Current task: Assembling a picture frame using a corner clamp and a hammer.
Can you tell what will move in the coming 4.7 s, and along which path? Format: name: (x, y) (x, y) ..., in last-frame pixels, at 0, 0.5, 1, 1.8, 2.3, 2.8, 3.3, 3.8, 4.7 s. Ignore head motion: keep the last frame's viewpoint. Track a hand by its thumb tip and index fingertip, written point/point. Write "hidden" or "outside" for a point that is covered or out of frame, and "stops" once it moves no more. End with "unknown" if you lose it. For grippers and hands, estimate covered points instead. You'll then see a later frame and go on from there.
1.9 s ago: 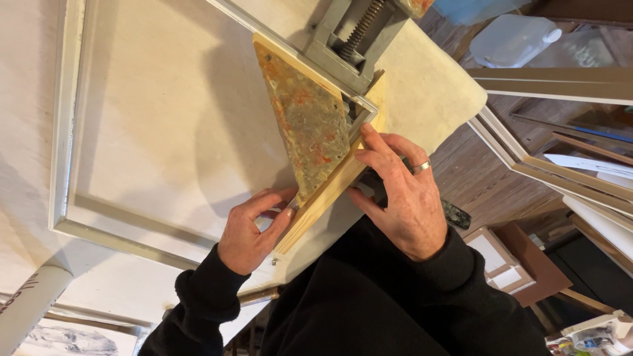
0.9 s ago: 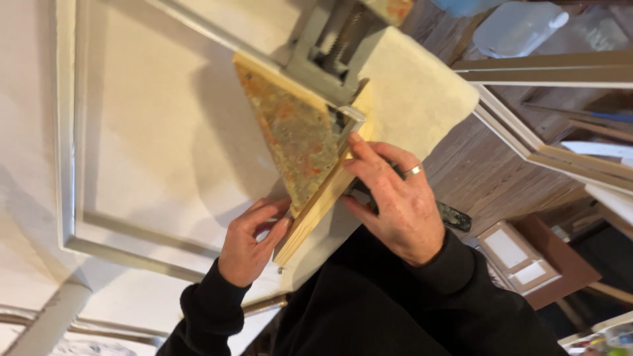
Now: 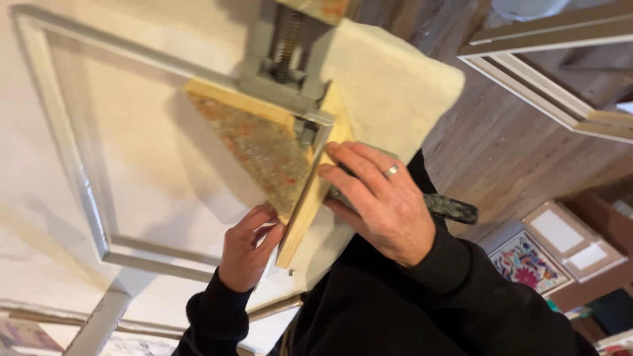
right hand: (329, 205)/(325, 168) (317, 224)/(325, 164) (310, 208)/(339, 153) (317, 210)/(337, 142) (318, 208)/(344, 140) (318, 208)/(331, 142) (321, 207)/(331, 137) stops

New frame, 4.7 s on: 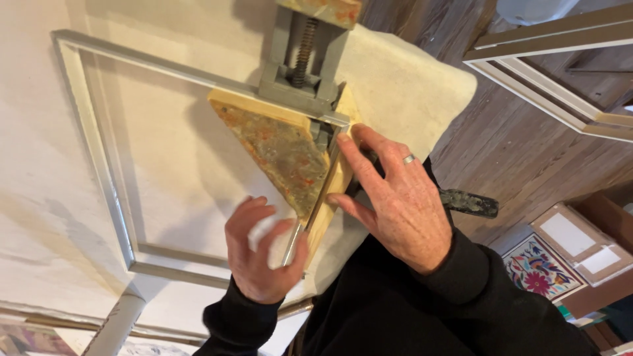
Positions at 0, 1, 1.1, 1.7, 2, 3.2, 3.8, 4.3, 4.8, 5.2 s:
grey metal screw clamp with black handle: (467, 203) (467, 203) (467, 203) (467, 203) (439, 197) (429, 190) (439, 193) (438, 184) (441, 177) (443, 175)
left hand: (300, 233)/(288, 218) (342, 202)/(334, 125) (344, 202)/(334, 127) (335, 210)/(332, 130) (335, 214)/(335, 131) (339, 213)/(341, 120) (340, 196)/(320, 109) (340, 97)/(334, 85) (393, 123)/(346, 97) (375, 119)/(354, 46)
right hand: (335, 203)/(345, 136) (333, 199)/(341, 136) (332, 202)/(340, 137) (419, 208)/(426, 168) (450, 211)/(449, 178) (428, 205)/(448, 211) (420, 210)/(427, 199) (421, 206)/(423, 193) (426, 199)/(426, 186) (428, 199)/(430, 184)

